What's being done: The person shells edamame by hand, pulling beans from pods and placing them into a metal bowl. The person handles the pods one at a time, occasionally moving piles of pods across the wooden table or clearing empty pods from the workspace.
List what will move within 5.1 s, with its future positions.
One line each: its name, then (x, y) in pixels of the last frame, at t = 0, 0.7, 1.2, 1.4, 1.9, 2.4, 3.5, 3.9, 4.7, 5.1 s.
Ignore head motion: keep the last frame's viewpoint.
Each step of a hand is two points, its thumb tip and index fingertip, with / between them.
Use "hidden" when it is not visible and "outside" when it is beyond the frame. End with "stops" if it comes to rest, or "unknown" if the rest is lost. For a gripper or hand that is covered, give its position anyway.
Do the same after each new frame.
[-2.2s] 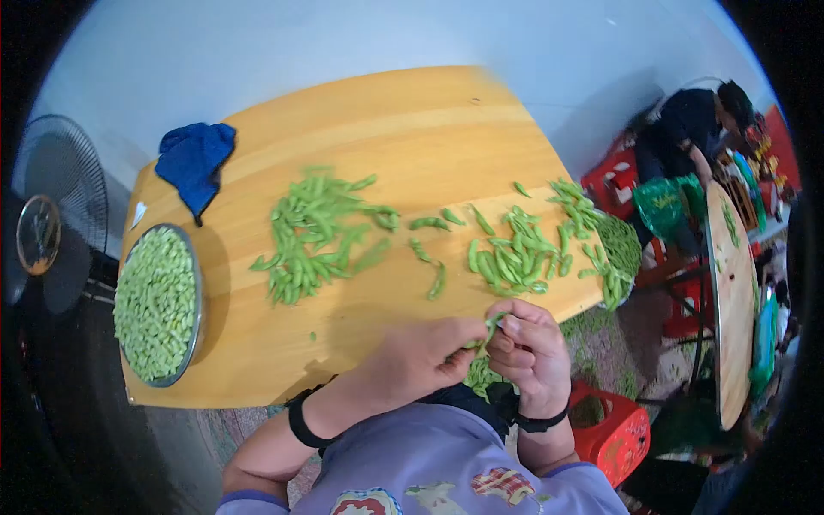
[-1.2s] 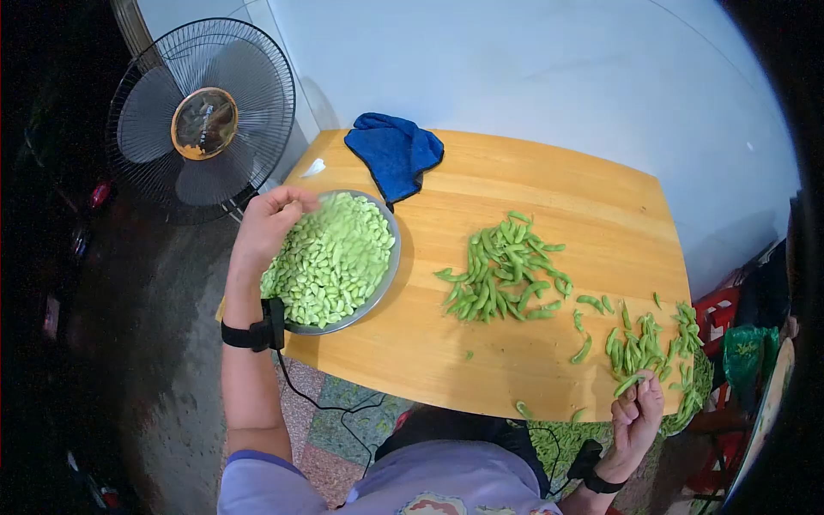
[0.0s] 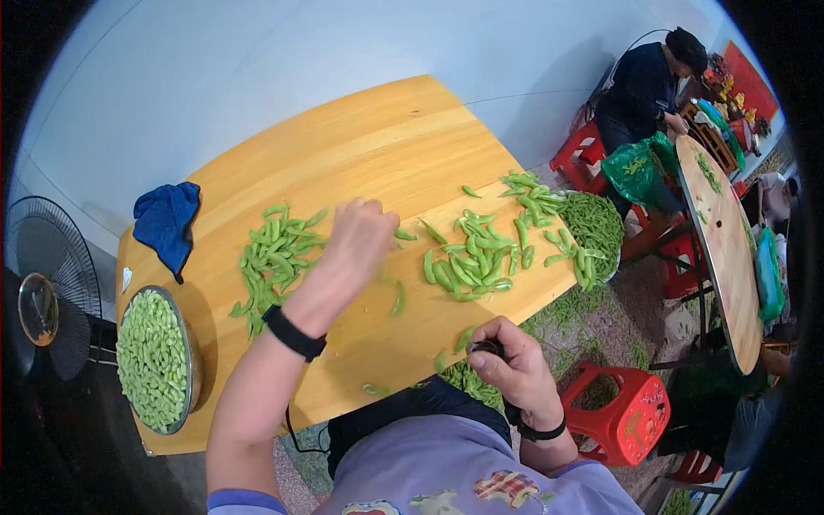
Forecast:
small black shelling tool: (487, 349) (456, 336) (462, 351) (465, 361) (464, 350) (454, 358) (429, 370) (429, 373) (442, 354) (446, 364)
green edamame pod: (401, 281) (430, 329) (435, 338) (437, 358) (437, 321) (438, 335) (412, 359) (411, 356) (429, 340) (435, 357)
left hand: (389, 237)/(387, 227) (432, 306)/(423, 307) (445, 321)/(433, 316) (445, 330)/(438, 329) (429, 348)/(428, 349) (408, 357)/(427, 368) (394, 377)/(406, 365) (394, 363)/(400, 364) (391, 362)/(397, 348) (402, 333)/(410, 339)
right hand: (471, 360)/(474, 348) (447, 345)/(448, 327) (443, 363)/(444, 350) (445, 376)/(444, 364) (450, 354)/(454, 345) (431, 371)/(434, 359) (409, 394)/(412, 386) (412, 390)/(409, 380) (421, 368)/(421, 360) (445, 372)/(429, 369)

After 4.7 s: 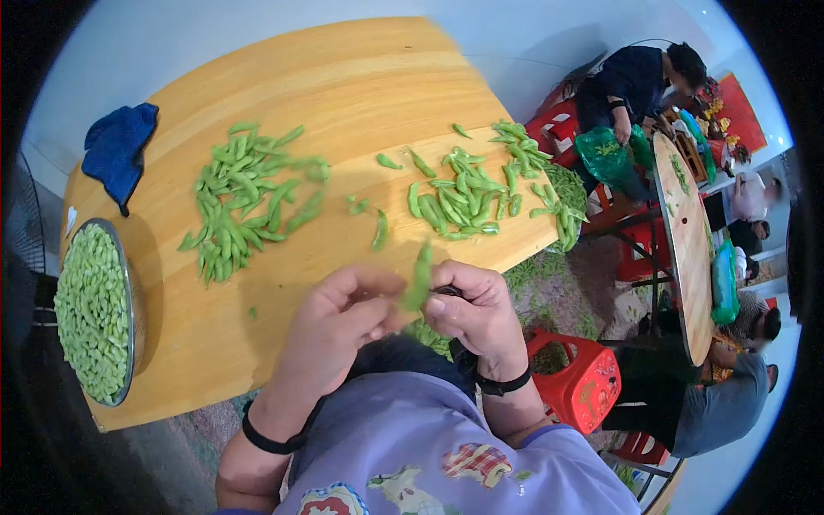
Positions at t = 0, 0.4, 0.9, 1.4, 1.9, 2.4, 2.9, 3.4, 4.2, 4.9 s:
small black shelling tool: (447, 292) (461, 302) (460, 292) (448, 297) (438, 310) (421, 315) (411, 319) (402, 322) (372, 354) (346, 335)
green edamame pod: (418, 279) (436, 298) (431, 308) hidden hidden hidden hidden hidden hidden hidden
left hand: (385, 302)/(392, 283) (411, 262)/(417, 271) (405, 283)/(403, 269) (408, 296)/(406, 292) (400, 303)/(398, 294) (388, 300)/(388, 298) (387, 309)/(386, 304) (369, 313)/(367, 305) (353, 352)/(354, 345) (321, 313)/(327, 305)
right hand: (422, 309)/(420, 299) (462, 312)/(439, 308) (454, 300)/(430, 287) (424, 319)/(426, 296) (420, 329)/(424, 311) (409, 333)/(412, 312) (408, 335)/(409, 310) (391, 338)/(391, 321) (365, 363)/(373, 347) (334, 339)/(346, 331)

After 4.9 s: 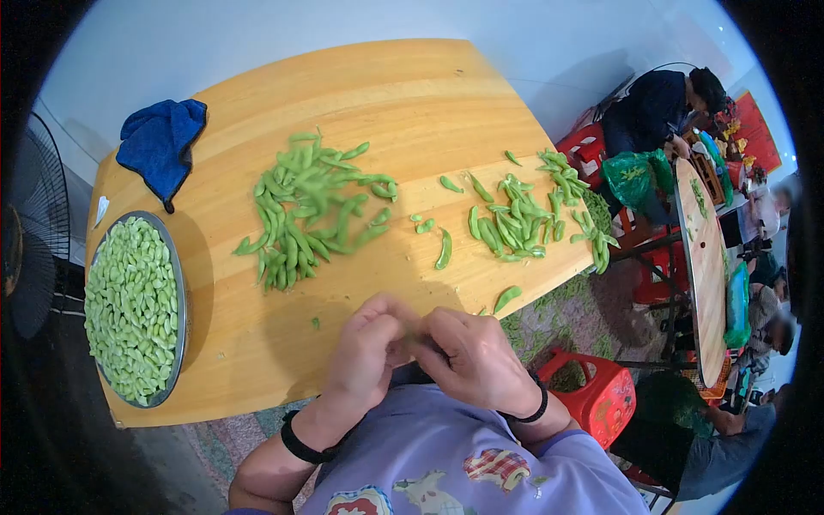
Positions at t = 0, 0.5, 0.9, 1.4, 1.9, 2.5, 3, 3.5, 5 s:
small black shelling tool: (431, 345) (510, 265) (503, 289) (469, 281) (473, 295) (478, 310) (466, 305) (524, 281) (519, 283)
green edamame pod: (369, 233) (369, 233) (394, 252) (430, 280) (435, 298) (434, 283) (434, 272) (492, 252) hidden
left hand: (403, 325)/(411, 318) (378, 274)/(381, 273) (377, 232)/(365, 223) (431, 266)/(432, 259) (442, 281)/(438, 281) (450, 282)/(443, 286) (430, 275)/(434, 267) (439, 317)/(443, 324) (371, 214)/(359, 217)
right hand: (419, 349)/(432, 341) (493, 266)/(508, 242) (483, 296)/(482, 287) (451, 294)/(444, 279) (450, 308)/(453, 297) (455, 316)/(463, 297) (443, 298)/(455, 288) (502, 279)/(509, 256) (494, 288)/(502, 242)

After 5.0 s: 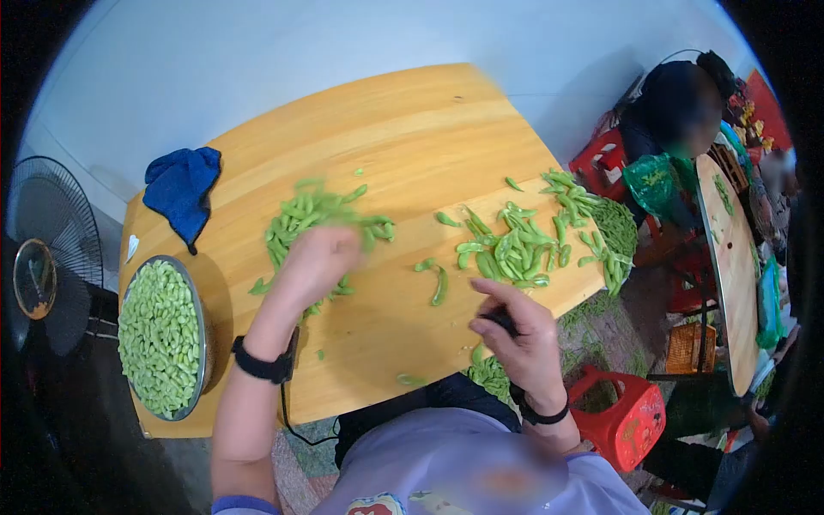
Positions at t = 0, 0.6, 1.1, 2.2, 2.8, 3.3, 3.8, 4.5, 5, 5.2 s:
small black shelling tool: (498, 322) (462, 328) (468, 342) (461, 355) (459, 347) (442, 351) (437, 361) (434, 357) (433, 363) (429, 370)
green edamame pod: hidden (426, 313) (431, 337) (436, 368) (424, 329) (412, 311) (399, 345) (404, 371) (407, 382) (412, 403)
left hand: (363, 257)/(353, 260) (391, 290)/(415, 292) (429, 323)/(431, 325) (420, 342)/(428, 351) (420, 337)/(421, 336) (405, 333)/(410, 316) (373, 315)/(385, 315) (396, 348)/(396, 348) (395, 350)/(396, 356) (395, 364)/(396, 369)
right hand: (474, 327)/(479, 283) (439, 334)/(446, 320) (446, 360)/(439, 344) (447, 371)/(439, 366) (437, 355)/(438, 350) (419, 345)/(427, 340) (415, 362)/(419, 352) (416, 368)/(411, 353) (411, 375)/(412, 356) (413, 381)/(408, 377)

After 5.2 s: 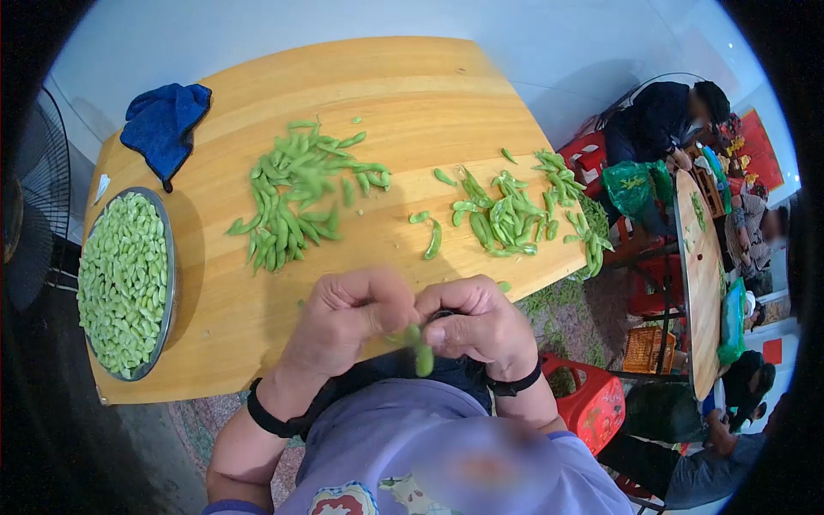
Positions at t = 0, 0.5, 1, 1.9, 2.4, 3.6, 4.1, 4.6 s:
small black shelling tool: (440, 315) (445, 309) (519, 252) (476, 259) (478, 282) (479, 309) (480, 321) (478, 322)
green edamame pod: (421, 351) (419, 331) hidden hidden hidden hidden hidden hidden
green edamame pod: hidden hidden hidden (446, 249) (449, 274) (446, 309) (445, 340) (435, 335)
left hand: (405, 305)/(406, 311) (410, 304)/(410, 301) (367, 173)/(369, 169) (441, 231)/(443, 236) (453, 256)/(453, 259) (448, 288)/(448, 296) (452, 316)/(451, 322) (439, 312)/(438, 313)
right hand: (424, 326)/(415, 323) (416, 323)/(420, 310) (501, 247)/(518, 212) (459, 272)/(452, 258) (452, 295)/(453, 280) (454, 325)/(453, 306) (461, 347)/(449, 328) (457, 344)/(452, 324)

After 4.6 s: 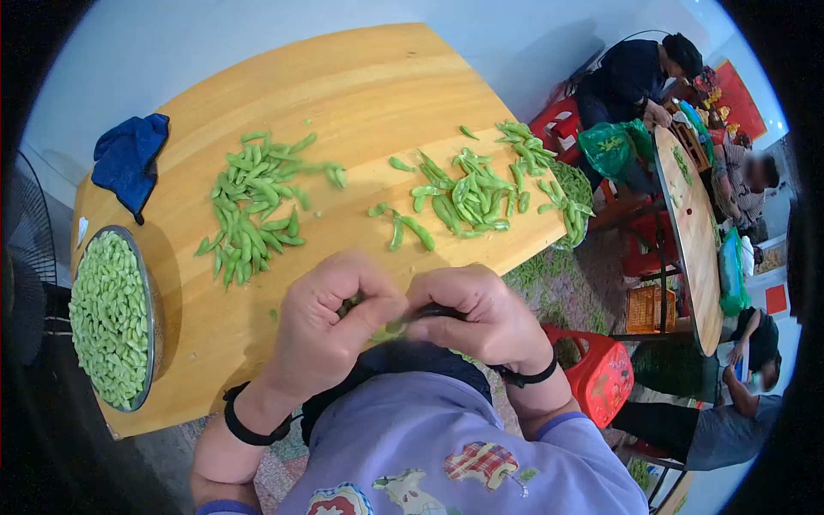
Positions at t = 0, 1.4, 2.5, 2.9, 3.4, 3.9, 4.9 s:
green edamame pod: (390, 331) (400, 328) (401, 304) (403, 314) (406, 327) (354, 339) (328, 310)
left hand: (390, 307)/(389, 308) (392, 305)/(384, 313) (384, 303)/(384, 294) (390, 321)/(408, 310) (391, 340)/(380, 324) (327, 360)/(324, 334) (325, 348)/(326, 329)
right hand: (415, 338)/(407, 317) (408, 333)/(400, 317) (421, 309)/(415, 280) (420, 322)/(410, 311) (421, 301)/(407, 303) (377, 305)/(360, 311) (361, 326)/(364, 314)

